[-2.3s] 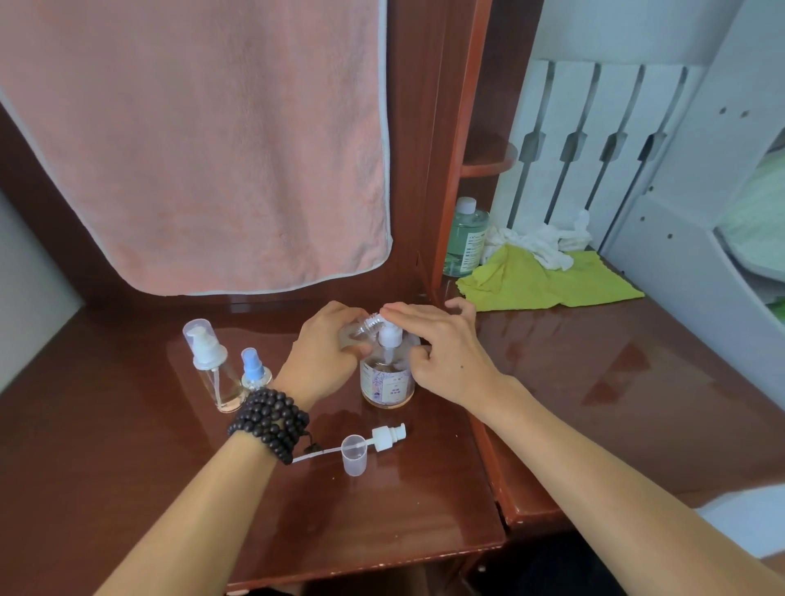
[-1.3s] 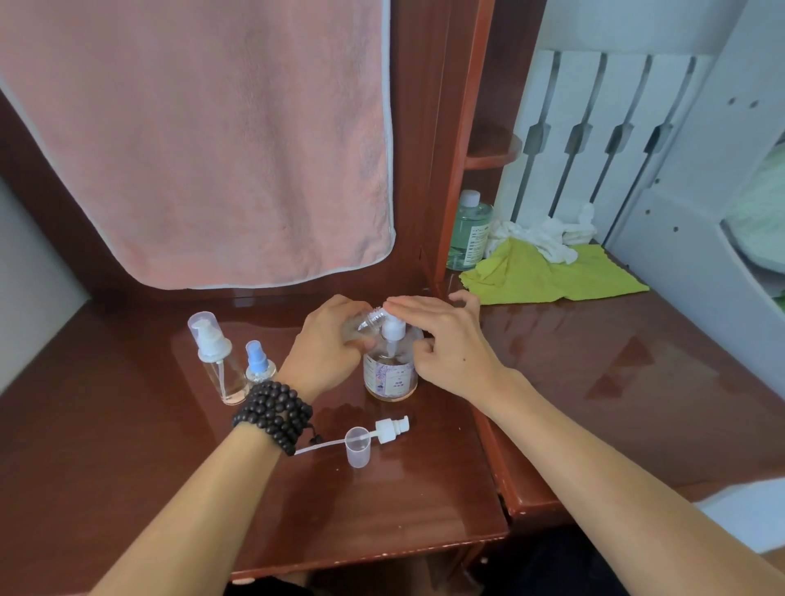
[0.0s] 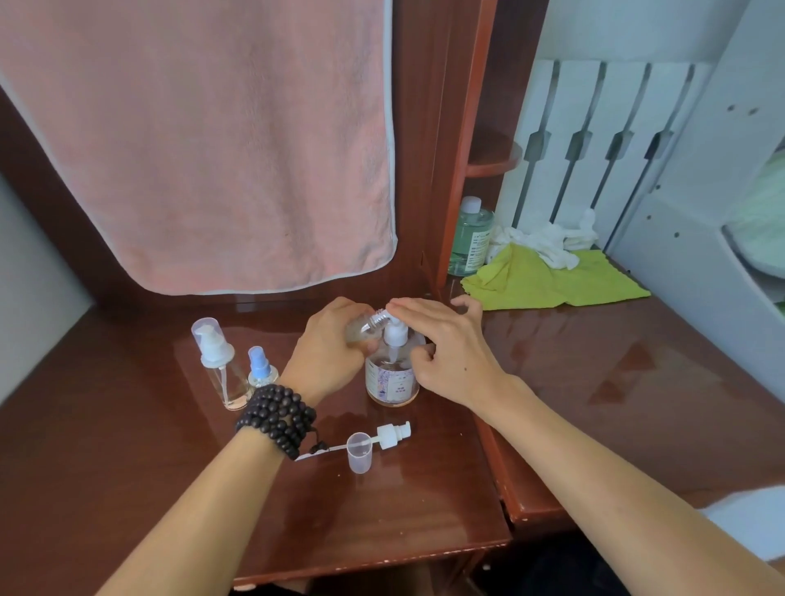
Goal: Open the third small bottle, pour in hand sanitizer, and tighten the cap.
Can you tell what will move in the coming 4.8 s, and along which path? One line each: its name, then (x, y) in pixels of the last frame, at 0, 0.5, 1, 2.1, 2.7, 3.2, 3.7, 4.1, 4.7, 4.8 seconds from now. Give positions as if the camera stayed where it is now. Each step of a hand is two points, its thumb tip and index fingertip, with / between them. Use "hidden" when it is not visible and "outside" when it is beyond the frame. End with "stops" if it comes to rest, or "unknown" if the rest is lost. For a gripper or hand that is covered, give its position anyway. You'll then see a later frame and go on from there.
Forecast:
small clear plastic bottle: (357, 329) (357, 325) (357, 331) (355, 333) (334, 350) (291, 378) (249, 386) (288, 390) (320, 393) (328, 392)
white pump head with dip tube: (388, 435) (388, 435) (388, 435) (388, 435) (388, 435) (386, 440) (407, 359) (413, 318) (379, 310) (364, 319)
left hand: (370, 343)/(380, 317) (371, 336)/(379, 310) (370, 346)/(379, 322) (372, 344)/(378, 318) (357, 339)/(349, 309) (299, 365)/(296, 328) (263, 376)/(261, 337) (310, 382)/(305, 344) (352, 394)/(344, 355) (363, 388)/(350, 350)
right hand: (429, 346)/(390, 307) (430, 343)/(392, 302) (429, 347)/(390, 312) (431, 350)/(391, 310) (432, 350)/(392, 298) (397, 437)/(391, 430) (411, 374)/(404, 353) (413, 319)/(403, 327) (380, 320)/(366, 290) (367, 331)/(355, 306)

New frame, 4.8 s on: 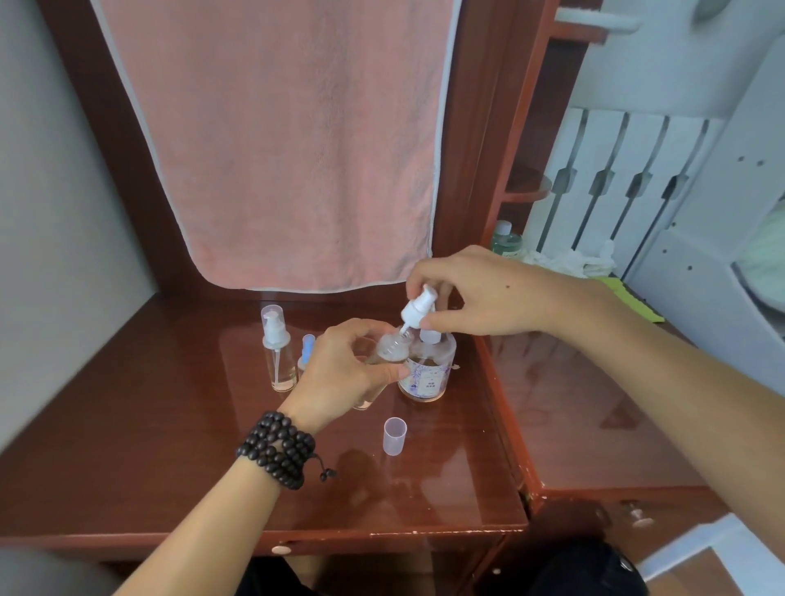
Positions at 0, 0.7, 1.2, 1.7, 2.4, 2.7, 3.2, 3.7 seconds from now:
small clear plastic bottle: (380, 370) (384, 371) (380, 362) (372, 350) (337, 395) (354, 396) (350, 380) (225, 371)
white pump head with dip tube: (417, 310) (412, 338) (414, 340) (404, 333) (352, 352) (370, 351) (352, 341) (220, 337)
translucent plastic cap: (394, 436) (394, 436) (394, 436) (394, 436) (403, 368) (388, 314) (353, 329) (219, 325)
left hand: (410, 369)/(401, 337) (421, 370)/(408, 336) (419, 376)/(406, 341) (404, 358)/(391, 332) (360, 382)/(350, 359) (375, 383)/(366, 357) (362, 367)/(360, 343) (230, 363)/(229, 339)
right hand: (420, 319)/(411, 299) (395, 326)/(436, 342) (397, 339)/(423, 348) (403, 337)/(421, 351) (392, 374)/(404, 367) (385, 306)/(389, 295) (356, 338)/(353, 316) (306, 374)/(308, 325)

